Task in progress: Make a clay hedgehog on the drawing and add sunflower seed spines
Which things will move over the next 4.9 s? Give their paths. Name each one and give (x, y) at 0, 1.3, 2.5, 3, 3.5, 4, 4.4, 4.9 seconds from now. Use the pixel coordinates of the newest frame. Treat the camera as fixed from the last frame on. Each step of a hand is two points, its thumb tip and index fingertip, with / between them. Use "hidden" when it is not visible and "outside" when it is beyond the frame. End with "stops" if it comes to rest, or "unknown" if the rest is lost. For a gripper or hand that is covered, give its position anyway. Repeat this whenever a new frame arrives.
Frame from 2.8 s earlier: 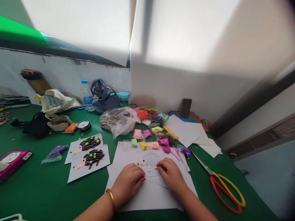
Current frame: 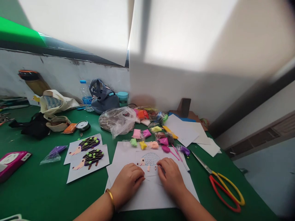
right hand: (160, 167)/(157, 167) (161, 170)/(154, 167) (161, 173)/(154, 169) (161, 173)/(153, 169) (161, 170)/(154, 166) (162, 173)/(154, 169) (162, 174)/(154, 171) (162, 177)/(154, 171)

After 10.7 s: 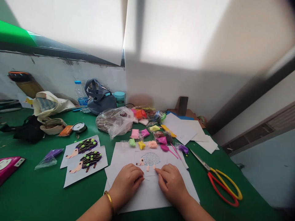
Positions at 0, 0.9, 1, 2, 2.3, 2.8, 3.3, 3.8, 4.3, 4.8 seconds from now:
left hand: (142, 177)/(144, 179) (142, 178)/(144, 179) (142, 178)/(144, 179) (142, 178)/(143, 180) (142, 178)/(143, 180) (142, 178)/(144, 179) (142, 178)/(144, 179) (142, 177)/(144, 179) (142, 178)/(144, 179) (140, 171)/(145, 167)
right hand: (161, 174)/(154, 171) (158, 176)/(152, 169) (158, 175)/(151, 170) (159, 173)/(153, 168) (158, 174)/(152, 169) (154, 177)/(149, 167) (153, 176)/(147, 167) (152, 177)/(146, 172) (159, 171)/(154, 167) (160, 169)/(156, 159)

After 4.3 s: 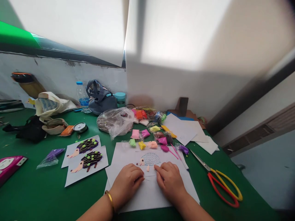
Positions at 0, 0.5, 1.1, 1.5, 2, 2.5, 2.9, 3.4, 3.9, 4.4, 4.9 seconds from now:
packet of peach clay: (153, 145) (153, 145) (153, 145) (152, 144) (153, 153) (152, 157) (151, 161) (153, 143) stops
left hand: (142, 178)/(144, 179) (141, 171)/(145, 167) (150, 170)/(150, 172) (148, 156)/(149, 155) (145, 151)/(144, 150) (148, 158)/(151, 158) (148, 162)/(152, 160) (136, 152)/(138, 144) (142, 169)/(143, 152) (142, 176)/(144, 153) (143, 177)/(145, 159)
right hand: (159, 171)/(155, 167) (161, 169)/(157, 159) (160, 172)/(154, 163) (155, 147)/(152, 141) (154, 157)/(153, 149) (154, 160)/(152, 153) (152, 162)/(149, 168) (156, 144)/(153, 141) (163, 151)/(159, 144) (165, 155)/(159, 149) (164, 161)/(157, 157)

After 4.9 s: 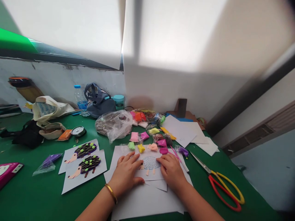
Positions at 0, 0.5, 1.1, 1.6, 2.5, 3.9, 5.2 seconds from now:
packet of purple clay: (183, 152) (183, 152) (183, 152) (183, 152) (183, 152) (183, 148) (151, 174)
left hand: (143, 181)/(144, 163) (144, 181)/(144, 163) (144, 180)/(144, 162) (143, 175)/(143, 158) (142, 176)/(143, 158) (143, 176)/(144, 158) (150, 176)/(147, 173)
right hand: (164, 164)/(156, 160) (163, 164)/(156, 161) (163, 164)/(157, 161) (163, 162)/(157, 161) (165, 158)/(161, 155) (183, 150)/(182, 144) (152, 175)/(148, 170)

